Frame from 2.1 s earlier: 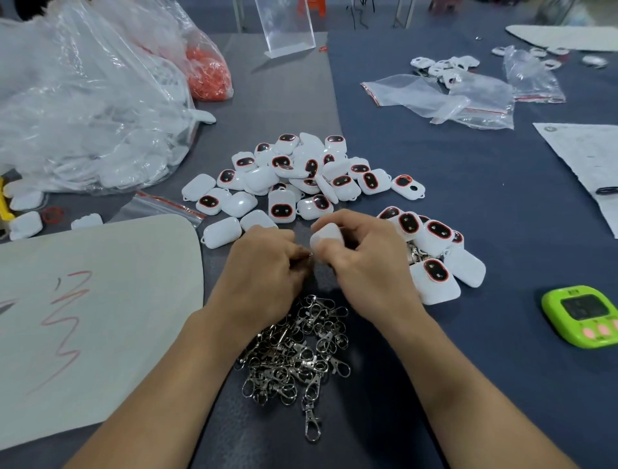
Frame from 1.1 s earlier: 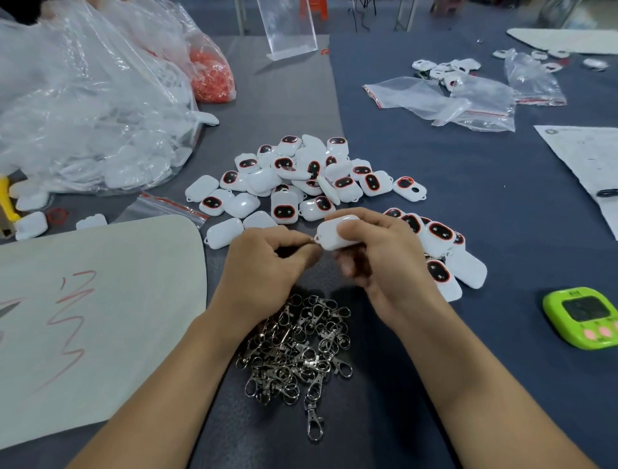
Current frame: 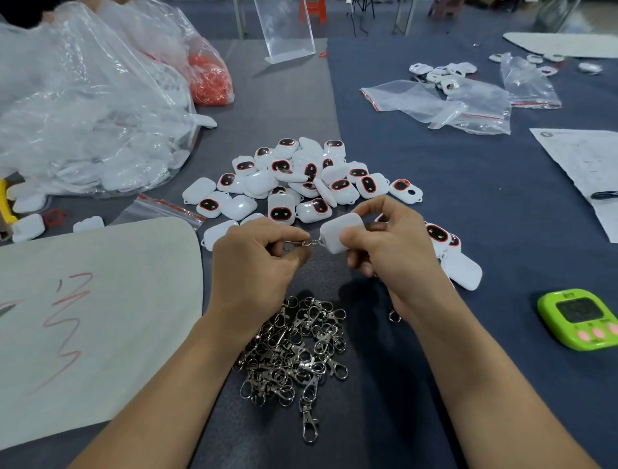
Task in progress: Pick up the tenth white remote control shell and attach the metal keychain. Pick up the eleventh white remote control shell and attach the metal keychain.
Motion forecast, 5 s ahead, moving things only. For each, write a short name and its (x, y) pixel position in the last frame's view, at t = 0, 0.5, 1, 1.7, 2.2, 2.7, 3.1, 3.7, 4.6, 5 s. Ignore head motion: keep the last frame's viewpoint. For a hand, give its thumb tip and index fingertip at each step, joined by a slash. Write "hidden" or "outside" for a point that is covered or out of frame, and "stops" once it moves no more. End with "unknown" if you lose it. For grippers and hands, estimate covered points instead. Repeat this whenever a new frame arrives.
white remote control shell: (342, 233) (353, 241) (390, 236) (443, 230) stops
white remote control shell: (252, 219) (258, 225) (263, 230) (306, 234) (326, 236) (341, 241) (344, 239) (349, 239) stops
metal keychain clasp: (301, 244) (324, 249) (338, 248) hidden hidden hidden hidden hidden hidden hidden
metal keychain clasp: hidden hidden hidden hidden (280, 294) (308, 261) (306, 247) (307, 239) (311, 241) (313, 242)
left hand: (310, 251)/(311, 235) (293, 238)/(297, 234) (268, 237)/(265, 213) (295, 221)/(304, 210) (281, 299)/(289, 279) (304, 262)/(308, 258) (300, 243)/(307, 234) (310, 244)/(312, 223) (308, 240)/(320, 227) (307, 246)/(319, 230)
right hand: (343, 237)/(351, 219) (369, 245)/(358, 237) (332, 253)/(318, 237) (300, 247)/(296, 223) (321, 243)/(317, 236) (321, 251)/(334, 242) (310, 251)/(311, 252) (313, 243)/(316, 251) (311, 240)/(312, 253) (316, 246)/(313, 250)

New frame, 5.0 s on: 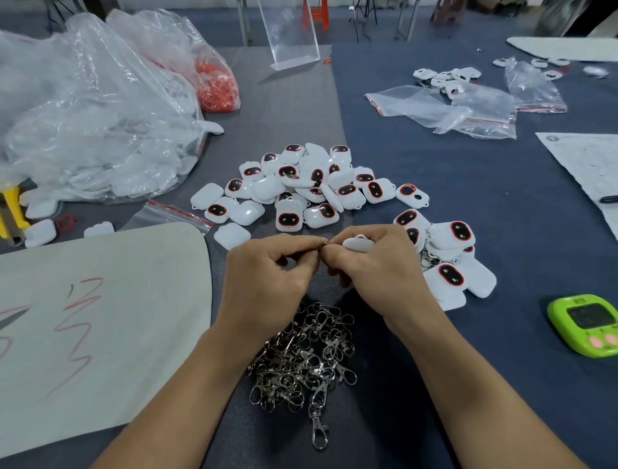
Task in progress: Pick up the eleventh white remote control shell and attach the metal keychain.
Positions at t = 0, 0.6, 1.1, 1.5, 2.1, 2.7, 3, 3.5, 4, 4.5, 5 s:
white remote control shell: (358, 246) (346, 254) (358, 247) (366, 244) (359, 250) (353, 255) (349, 258) (353, 251) (361, 245) (356, 245) (353, 249)
metal keychain clasp: (322, 248) (312, 246) (323, 254) (322, 242) (318, 264) (325, 267) stops
metal keychain clasp: hidden hidden hidden hidden hidden (275, 299) (280, 296) (309, 242) (323, 250) (316, 254) (314, 260)
left hand: (315, 252)/(327, 236) (314, 252)/(317, 243) (316, 257)/(323, 246) (316, 248)/(316, 227) (303, 265)/(309, 261) (264, 257)/(278, 252) (283, 297)/(295, 287) (297, 247)/(296, 242) (316, 247)/(316, 232) (309, 256)/(316, 252) (313, 252)/(318, 246)
right hand: (324, 252)/(322, 255) (313, 265)/(304, 253) (327, 253)/(326, 255) (331, 252)/(331, 251) (330, 260)/(328, 265) (331, 259)/(327, 259) (325, 262)/(322, 262) (311, 255)/(318, 260) (322, 246)/(326, 250) (318, 248)/(318, 250) (317, 250)/(316, 250)

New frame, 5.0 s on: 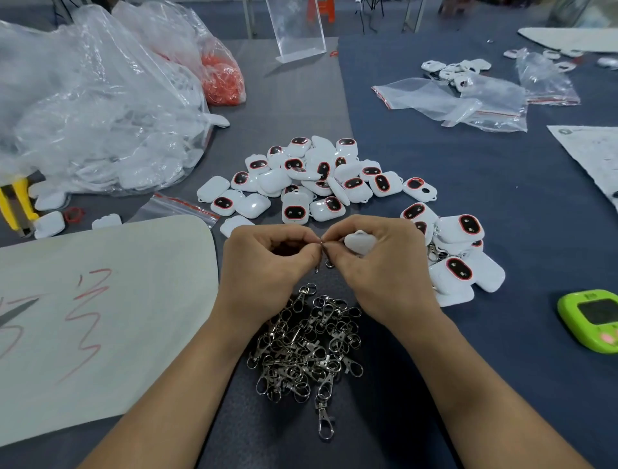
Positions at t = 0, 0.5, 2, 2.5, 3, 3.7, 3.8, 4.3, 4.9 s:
white remote control shell: (360, 243) (366, 239) (330, 249) (329, 257) (334, 251) (337, 242) (338, 238) (329, 248) (342, 239)
metal keychain clasp: (321, 253) (328, 253) (299, 263) (300, 263) (308, 253) (310, 246) (312, 239) (313, 241) (314, 244)
left hand: (319, 245)/(325, 240) (323, 250)/(330, 243) (310, 271)/(318, 255) (312, 269)/(318, 249) (310, 258)/(312, 247) (313, 254)/(315, 248) (318, 250)/(321, 239) (312, 260)/(308, 265) (317, 248)/(321, 252)
right hand: (323, 243)/(323, 244) (329, 242)/(326, 242) (327, 248)/(333, 240) (326, 253)/(323, 247) (335, 249)/(331, 243) (339, 237)/(331, 230) (340, 233)/(330, 227) (328, 241)/(321, 234) (341, 232)/(335, 225)

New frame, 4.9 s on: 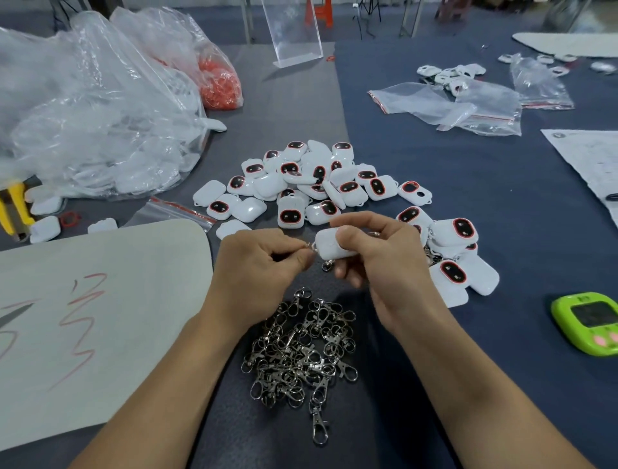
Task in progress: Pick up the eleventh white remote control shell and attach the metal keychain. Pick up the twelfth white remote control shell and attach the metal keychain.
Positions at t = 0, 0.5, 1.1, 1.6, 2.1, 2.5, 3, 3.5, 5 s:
white remote control shell: (336, 243) (337, 239) (339, 242) (329, 248) (388, 229) (388, 231) (389, 233) (389, 233) hidden
white remote control shell: (232, 229) (232, 229) (232, 229) (232, 229) (232, 229) (239, 232) (278, 228) (293, 232) (349, 234)
metal keychain clasp: (327, 266) (327, 266) (327, 266) (327, 266) (327, 266) (327, 266) (323, 254) (319, 243) (314, 274)
metal keychain clasp: (309, 248) (313, 261) (313, 249) (337, 251) (360, 253) hidden hidden hidden hidden
left hand: (312, 251)/(316, 255) (321, 247)/(327, 244) (321, 251)/(327, 256) (314, 263)/(306, 275) (295, 241)/(294, 244) (255, 240)/(245, 214) (262, 213)/(280, 214) (285, 229)/(291, 217) (302, 246)/(310, 234)
right hand: (336, 236)/(330, 228) (339, 234)/(327, 227) (344, 235)/(334, 229) (325, 241)/(317, 235) (395, 215)/(384, 208) (366, 240)/(339, 207) (327, 254)/(321, 259) (319, 248)/(322, 233) (332, 252)/(339, 248)

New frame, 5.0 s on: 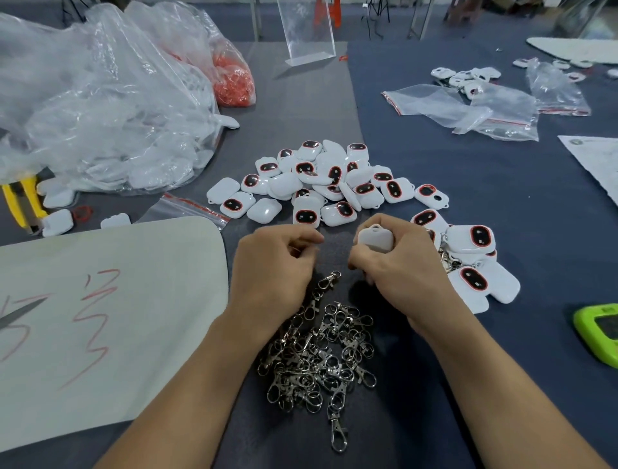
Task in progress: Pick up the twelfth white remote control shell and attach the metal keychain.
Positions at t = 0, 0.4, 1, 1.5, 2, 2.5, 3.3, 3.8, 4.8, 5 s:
white remote control shell: (376, 239) (370, 245) (367, 248) (374, 242) (379, 246) (381, 245) (380, 249) (368, 254) stops
metal keychain clasp: hidden (319, 300) (325, 254) (332, 253) (337, 246) (337, 243) (333, 248) (332, 260) (335, 267) (334, 269)
left hand: (320, 248)/(328, 236) (315, 312)/(338, 292) (324, 252)/(328, 238) (332, 247)/(336, 230) (334, 246)/(339, 238) (333, 245)/(341, 240) (330, 249)/(337, 245) (330, 256)/(342, 242) (330, 274)/(336, 266) (326, 278)/(334, 269)
right hand: (350, 255)/(358, 251) (350, 258)/(355, 257) (327, 261)/(329, 259) (334, 256)/(334, 261) (341, 243)/(342, 253) (335, 248)/(340, 251) (337, 253)/(339, 254) (336, 257)/(332, 258) (343, 262)/(340, 265) (340, 265)/(338, 267)

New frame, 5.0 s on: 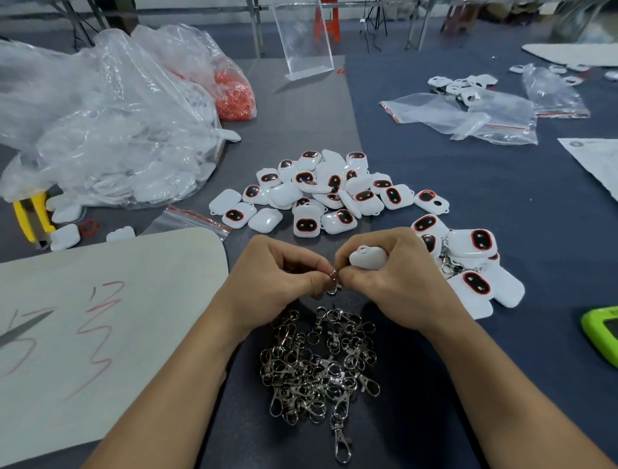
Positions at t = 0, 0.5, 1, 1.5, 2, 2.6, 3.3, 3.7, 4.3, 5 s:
white remote control shell: (368, 257) (363, 264) (368, 247) (344, 260) (344, 263) (349, 256) (342, 262) (340, 266) (351, 254) (353, 246)
metal keychain clasp: (334, 276) (331, 286) (312, 263) hidden hidden (304, 264) hidden hidden (326, 258) (329, 247)
left hand: (326, 285)/(334, 276) (323, 293)/(336, 284) (319, 272)/(318, 266) (326, 278)/(327, 268) (325, 281)/(328, 267) (305, 277)/(304, 271) (325, 282)/(323, 277) (327, 280)/(324, 278) (323, 264)/(331, 248) (330, 256)/(332, 249)
right hand: (340, 272)/(338, 274) (339, 279)/(333, 281) (352, 260)/(359, 239) (344, 258)/(345, 243) (348, 260)/(341, 253) (349, 255)/(346, 246) (345, 253)/(331, 247) (344, 258)/(328, 252) (358, 251)/(345, 244) (355, 245)/(342, 237)

